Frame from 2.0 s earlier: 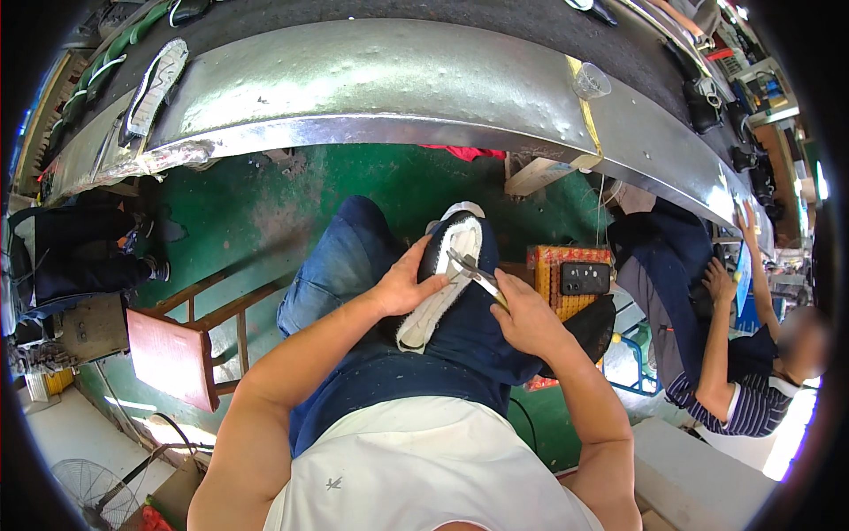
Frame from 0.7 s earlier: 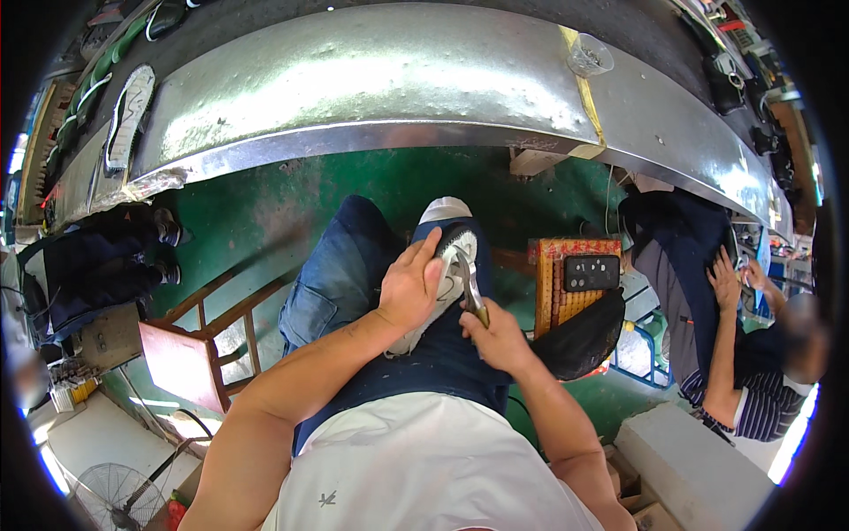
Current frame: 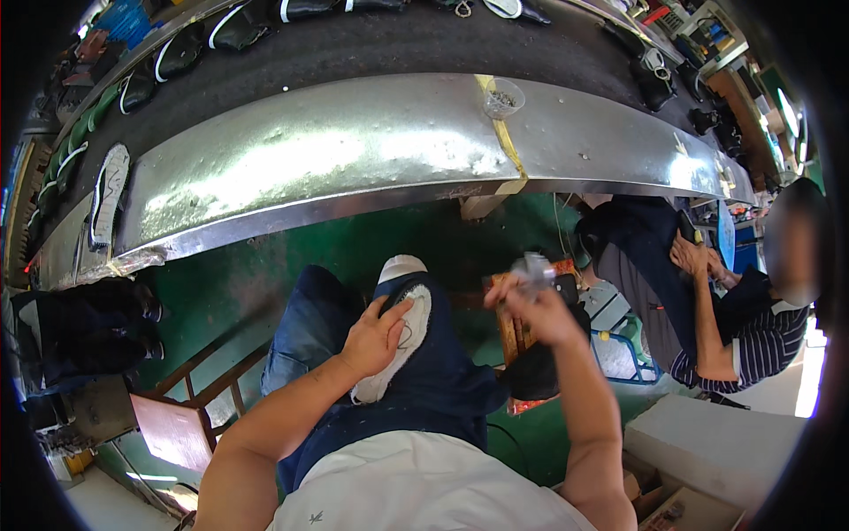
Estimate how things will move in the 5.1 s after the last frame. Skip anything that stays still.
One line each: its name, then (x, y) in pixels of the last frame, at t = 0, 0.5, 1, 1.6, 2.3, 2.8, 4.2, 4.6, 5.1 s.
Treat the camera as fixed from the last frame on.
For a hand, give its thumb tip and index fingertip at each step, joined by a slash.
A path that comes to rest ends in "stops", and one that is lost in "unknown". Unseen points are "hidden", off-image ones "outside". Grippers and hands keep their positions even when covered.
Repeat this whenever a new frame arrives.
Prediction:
metal lasting pliers: (533, 276) (497, 81) (511, 225) (447, 303) (414, 299) (454, 301) (454, 329) (425, 349) (441, 331)
left hand: (398, 323)/(408, 302) (396, 321)/(403, 298) (394, 317)/(400, 294) (403, 309)/(415, 304) (405, 311)/(414, 302) (402, 310)/(412, 307) (376, 313)/(381, 294) (382, 333)/(376, 298) (396, 331)/(376, 296)
right hand: (504, 296)/(499, 297) (502, 92)/(509, 90) (489, 240)/(502, 237) (428, 313)/(435, 309) (411, 304)/(416, 296) (452, 331)/(457, 295) (454, 358)/(453, 357) (446, 371)/(439, 351) (449, 360)/(453, 364)

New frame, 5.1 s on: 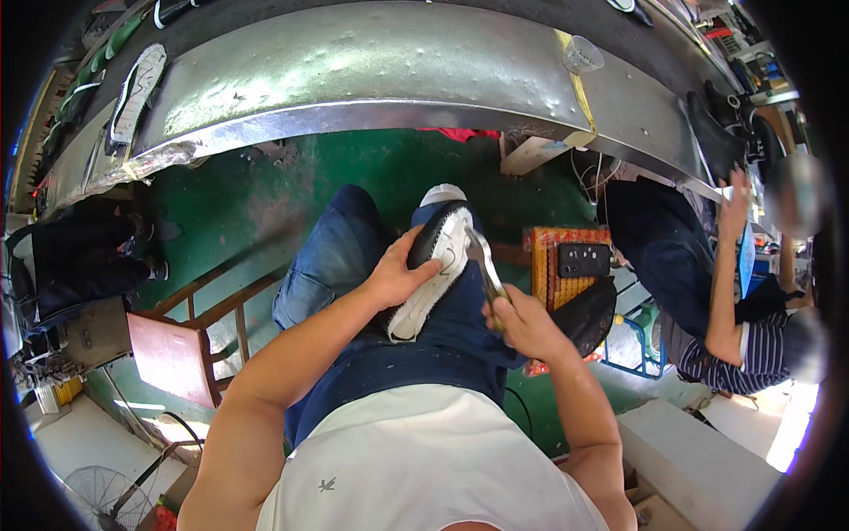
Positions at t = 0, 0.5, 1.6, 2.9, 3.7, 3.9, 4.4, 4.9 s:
metal lasting pliers: (488, 272) (472, 272) (478, 291) (477, 315) stops
black ankle boot with white insole: (431, 272) (431, 268) (408, 237) (414, 235) (391, 266) (387, 256) (473, 213) (645, 5)
left hand: (436, 266)/(419, 227) (417, 292)/(404, 243) (411, 281)/(382, 213) (365, 226)/(417, 217) (364, 243)/(395, 236) (361, 236)/(393, 233) (451, 265)/(453, 181) (352, 130)/(348, 98)
right hand: (492, 303)/(492, 310) (474, 303)/(483, 303) (481, 309)/(468, 321) (467, 224)/(430, 161) (385, 331)/(412, 225) (388, 314)/(407, 219) (516, 265)/(489, 192) outside/(647, 1)

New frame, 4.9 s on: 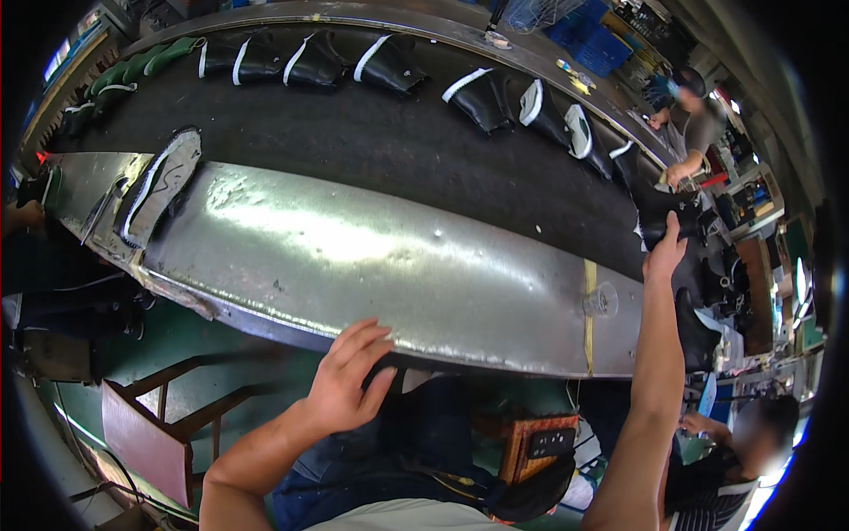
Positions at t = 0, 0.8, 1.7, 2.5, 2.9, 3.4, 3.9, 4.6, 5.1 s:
metal lasting pliers: (448, 481) (448, 481) (448, 481) (448, 481) (411, 472) (463, 461) (393, 431) (388, 429) (401, 411)
black ankle boot with white insole: (666, 216) (654, 241) stops
black ankle boot with white insole: (480, 101) (486, 85) (498, 108) (402, 492) (388, 485) (374, 512) (334, 505) (339, 493) (342, 486)
black ankle boot with white insole: (390, 66) (390, 66) (400, 103) (326, 226) stops
left hand: (387, 373)/(390, 345) (392, 175)/(386, 162) (364, 85)/(368, 95) (362, 501)/(352, 453) (422, 465)/(422, 413) (377, 466)/(361, 393) (338, 448)/(333, 409) (341, 446)/(341, 410) (341, 430)/(336, 395)
right hand: (671, 215)/(669, 211) (499, 137)/(503, 123) (531, 125)/(530, 126) (436, 467)/(439, 453) (421, 511)/(431, 491) (454, 521)/(446, 509) (389, 493)/(380, 489) (392, 489)/(398, 473) (386, 478)/(387, 468)

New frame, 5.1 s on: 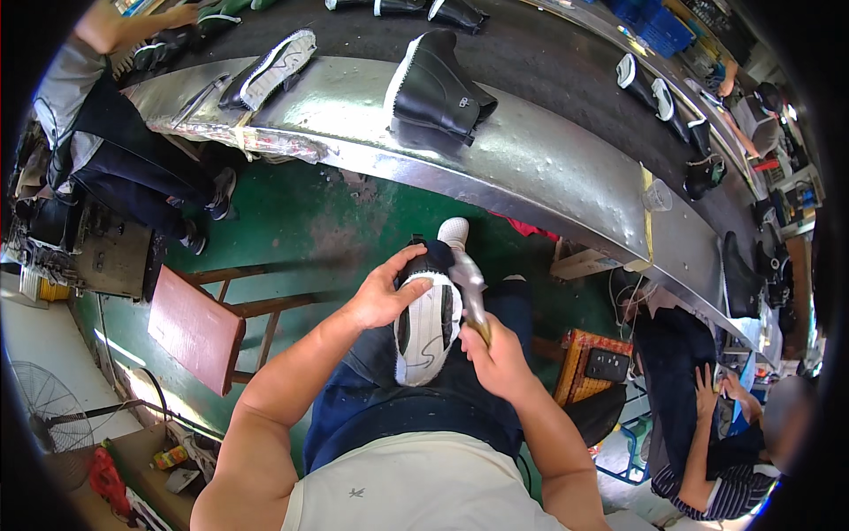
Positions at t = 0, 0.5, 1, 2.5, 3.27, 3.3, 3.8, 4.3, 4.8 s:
metal lasting pliers: (474, 300) (472, 289) (491, 307) (489, 349) (512, 335) (511, 336) (508, 310) (491, 345) (535, 358)
black ankle boot with white insole: (426, 316) (431, 323) (451, 324) (474, 318) (487, 310) (488, 311) (482, 315) (488, 316) (496, 309)
left hand: (423, 283)/(423, 251) (423, 373)/(399, 308) (417, 350)/(422, 306) (439, 316)/(441, 311) (467, 341)/(476, 311) (468, 345)/(481, 316) (469, 337)/(485, 313) (464, 349)/(453, 291) (479, 326)/(507, 259)
right hand: (465, 331)/(465, 326) (462, 323)/(455, 321) (464, 356)/(466, 338) (495, 365)/(503, 355) (517, 346)/(523, 337) (518, 350)/(524, 342) (513, 328)/(519, 328) (504, 360)/(509, 358) (538, 373)/(523, 375)

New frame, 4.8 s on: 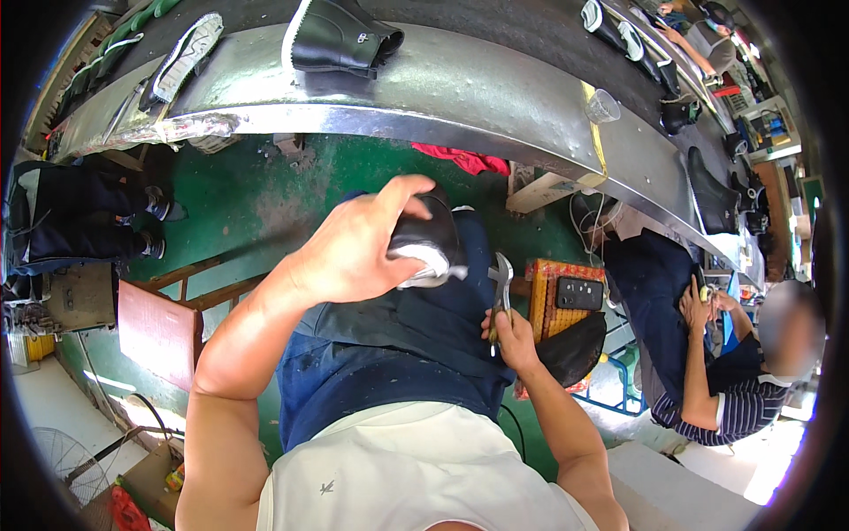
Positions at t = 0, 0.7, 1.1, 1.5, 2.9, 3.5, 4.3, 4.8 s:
metal lasting pliers: (501, 297) (470, 312) (460, 299) (453, 306) (450, 273) (451, 295) (449, 329) (449, 329)
black ankle boot with white insole: (424, 242) (440, 281) (436, 279) (433, 272) (432, 273) (431, 273) (425, 264) (418, 254)
left hand: (411, 265)/(426, 183) (414, 252)/(428, 248) (412, 282)/(408, 259) (424, 281)/(405, 240) (426, 280)/(398, 244) (423, 311)/(399, 253) (383, 230)/(438, 248) (371, 230)/(423, 233)
right hand: (501, 311)/(487, 316) (483, 347)/(481, 317) (476, 326)/(487, 317) (455, 332)/(455, 324) (454, 286)/(465, 290) (454, 317)/(461, 316) (440, 349)/(464, 288) (427, 320)/(443, 251)

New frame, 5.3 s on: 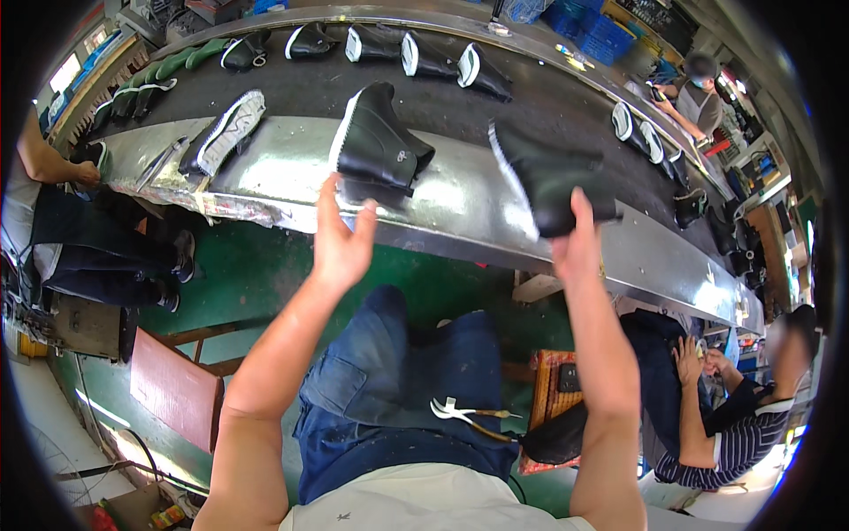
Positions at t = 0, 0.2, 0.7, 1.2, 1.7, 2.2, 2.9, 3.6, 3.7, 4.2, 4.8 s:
black ankle boot with white insole: (553, 179) (544, 120) (562, 128) stops
black ankle boot with white insole: (378, 143) (373, 142) (396, 142) (411, 154) (446, 359) (440, 374) (424, 386) (412, 375) (418, 373) (451, 378) (378, 375)
left hand: (369, 205)/(332, 175) (361, 159)/(327, 151) (348, 136)/(340, 88) (368, 224)/(351, 158) (367, 344)/(386, 319) (360, 363)/(384, 342) (371, 381)/(400, 359) (350, 395)/(373, 358) (356, 399)/(378, 357) (440, 426)/(421, 339) (376, 367)/(360, 308)
right hand: (580, 190)/(570, 179) (531, 152)/(554, 149) (513, 172)/(534, 162) (524, 183)/(537, 174) (468, 421)/(475, 326) (479, 373)/(464, 349) (483, 362)/(490, 357) (484, 342)/(475, 327) (484, 341)/(473, 320) (466, 305)/(449, 319) (491, 444)/(493, 410)

